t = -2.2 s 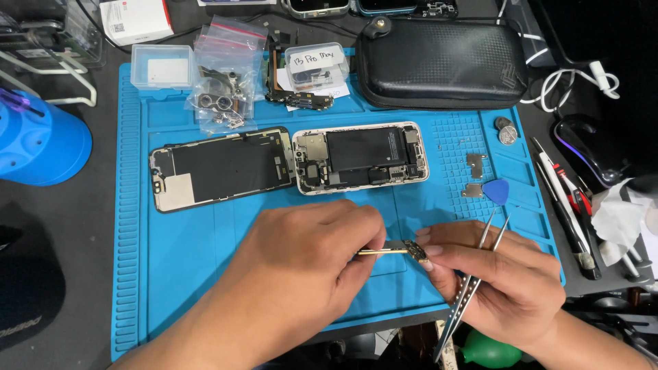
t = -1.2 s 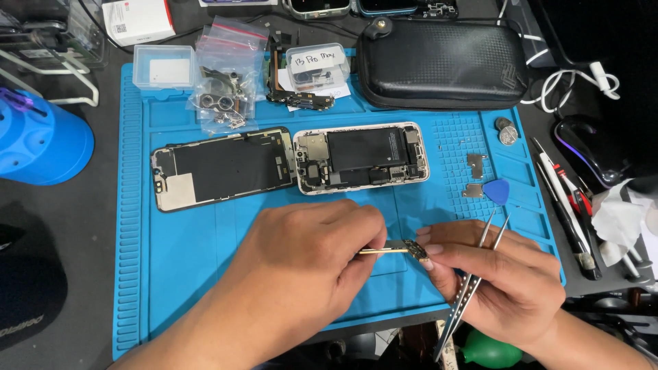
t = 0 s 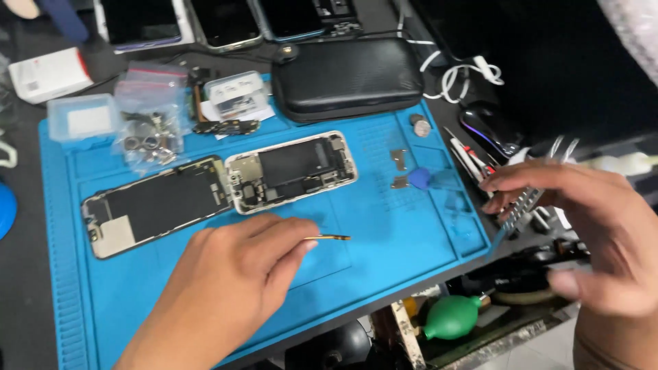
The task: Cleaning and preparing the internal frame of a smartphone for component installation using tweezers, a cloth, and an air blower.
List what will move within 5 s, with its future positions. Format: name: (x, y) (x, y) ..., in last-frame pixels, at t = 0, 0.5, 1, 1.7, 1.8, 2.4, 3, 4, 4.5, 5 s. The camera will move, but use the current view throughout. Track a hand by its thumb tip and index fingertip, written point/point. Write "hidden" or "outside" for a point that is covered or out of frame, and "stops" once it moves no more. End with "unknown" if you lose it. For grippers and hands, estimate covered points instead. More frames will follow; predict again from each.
phone logic board: (319, 237) (311, 242) (307, 240) (309, 243) (312, 243) (310, 245) (304, 250) (131, 268) (124, 277) (115, 286)
perforated metal tweezers: (525, 203) (499, 202) (480, 200) stops
clear squeeze bottle: (620, 166) (620, 166) (620, 166) (575, 223) (564, 237) (569, 221) (596, 168) stops
white cleaning cloth: (524, 179) (524, 179) (524, 179) (524, 179) (524, 179) (524, 179) (524, 179) (565, 201) (561, 214) (524, 228)
left hand: (304, 248)/(320, 233) (309, 249)/(319, 242) (304, 248)/(309, 244) (305, 257)/(317, 243) (305, 258)/(319, 241) (302, 261)/(314, 246) (296, 267)/(301, 240) (123, 283)/(134, 260) (263, 226)/(247, 159) (281, 214)/(276, 144)
right hand: (552, 277)/(499, 184) (472, 191)/(459, 169) (609, 192)/(644, 200) (568, 240)/(568, 206) (567, 249)/(554, 218) (557, 244)/(572, 204) (595, 198)/(628, 185) (636, 190)/(626, 142) (589, 195)/(567, 191) (528, 222)/(528, 222)

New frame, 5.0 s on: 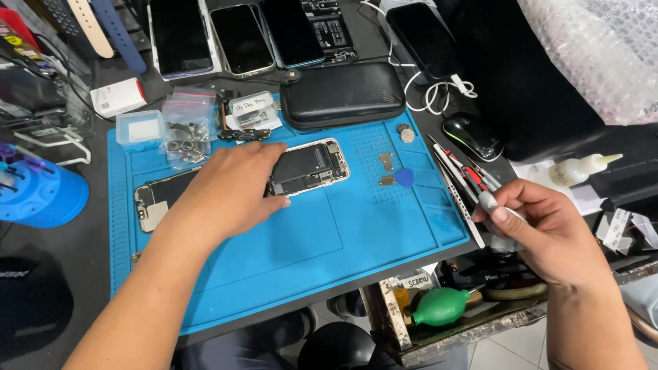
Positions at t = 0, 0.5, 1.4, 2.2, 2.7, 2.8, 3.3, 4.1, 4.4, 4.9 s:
white cleaning cloth: (500, 222) (486, 244) (465, 348) (442, 223) (336, 216) (301, 231) (339, 217) (306, 252) (301, 252) (320, 241)
open white phone frame: (298, 170) (307, 228) (309, 227) (311, 223) (309, 225) (306, 226) stops
left hand: (284, 203)/(282, 148) (291, 270)/(290, 211) (429, 330)/(410, 359) (283, 271)/(282, 199) (278, 270)/(261, 242) (277, 268)/(260, 239) (277, 268)/(263, 242) (278, 269)/(263, 240) (270, 264)/(266, 237) (268, 260)/(260, 241)
right hand: (493, 212)/(494, 212) (488, 222)/(489, 240) (456, 364)/(469, 356) (460, 227)/(423, 208) (365, 212)/(325, 206) (310, 231)/(292, 221) (365, 220)/(327, 208) (310, 259)/(296, 248) (308, 256)/(290, 250) (328, 246)/(303, 239)

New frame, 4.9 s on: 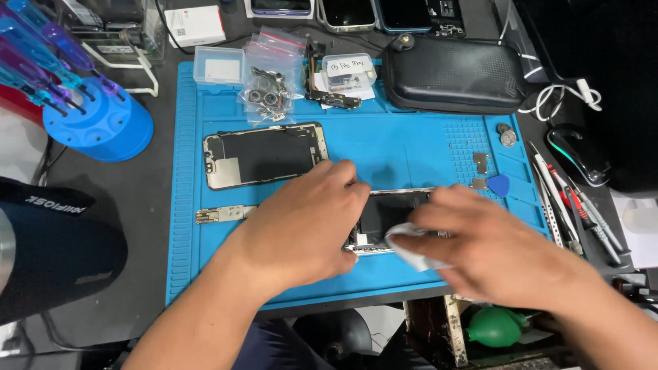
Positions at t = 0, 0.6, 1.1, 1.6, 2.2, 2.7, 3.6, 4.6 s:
white cleaning cloth: (413, 248) (425, 248) (411, 250) (409, 254) (386, 252) (484, 255) (507, 239) (517, 254)
left hand: (339, 252)/(338, 230) (346, 258)/(345, 226) (347, 259)/(342, 228) (343, 249)/(345, 226) (342, 245)/(345, 226) (408, 279)/(415, 213) (364, 225)/(366, 244) (360, 252)/(381, 191)
right hand: (425, 256)/(392, 240) (440, 254)/(401, 246) (427, 251)/(386, 245) (419, 261)/(385, 247) (389, 255)/(364, 243) (482, 257)/(444, 243) (510, 236)/(472, 223) outside/(503, 343)

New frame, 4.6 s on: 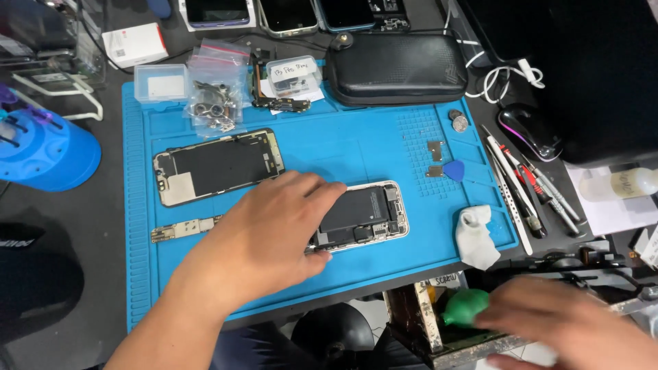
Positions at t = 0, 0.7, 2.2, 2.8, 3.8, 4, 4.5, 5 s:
white cleaning cloth: (476, 237) (476, 237) (476, 237) (476, 237) (390, 249) (389, 244) (389, 234) (393, 253)
green rubber air blower: (468, 308) (566, 290) (501, 203) (466, 310) stops
left hand: (322, 256)/(338, 192) (325, 264)/(346, 182) (325, 263)/(340, 182) (325, 260)/(337, 182) (395, 260)/(376, 266) (396, 259)/(365, 265) (386, 254)/(359, 269) (390, 261)/(355, 257)
right hand: (488, 363)/(473, 328) (629, 286)/(598, 273) (465, 179)/(519, 217) (488, 263)/(492, 242) (428, 269)/(397, 234) (391, 260)/(380, 258) (421, 267)/(399, 247) (410, 267)/(403, 266)

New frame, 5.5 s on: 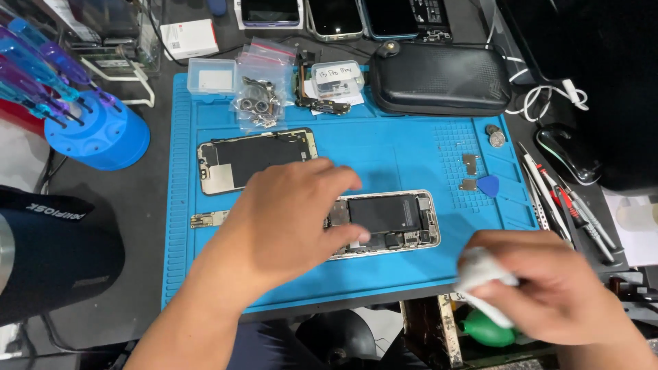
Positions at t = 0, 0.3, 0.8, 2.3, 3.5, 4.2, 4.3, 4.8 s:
white cleaning cloth: (483, 280) (384, 246) (362, 244) (351, 240) (362, 217) (352, 206) (348, 207) (346, 207)
open white phone frame: (379, 224) (366, 218) (361, 214) (360, 214) (356, 225) stops
left hand: (362, 234)/(354, 191) (332, 265)/(329, 219) (334, 263)/(328, 227) (329, 257)/(335, 219) (325, 267)/(317, 223) (325, 262)/(319, 225) (325, 262)/(317, 225) (322, 256)/(320, 221)
right hand: (473, 291)/(462, 291) (399, 255)/(384, 250) (385, 249)/(369, 252) (361, 245)/(351, 243) (374, 225)/(365, 223) (373, 212)/(356, 217) (363, 212)/(345, 218) (362, 211)/(341, 216)

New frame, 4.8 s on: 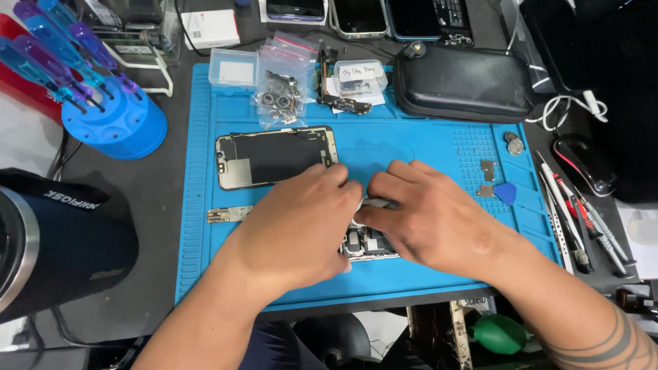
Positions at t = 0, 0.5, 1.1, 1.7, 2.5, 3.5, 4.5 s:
white cleaning cloth: (365, 210) (365, 209) (426, 201) (368, 210) (366, 210) (388, 214) (402, 247)
right hand: (382, 214)/(360, 219) (391, 212)/(366, 219) (448, 207)/(428, 213) (383, 221)/(369, 225) (384, 215)/(370, 224) (404, 224)/(393, 222) (415, 258)/(410, 258)

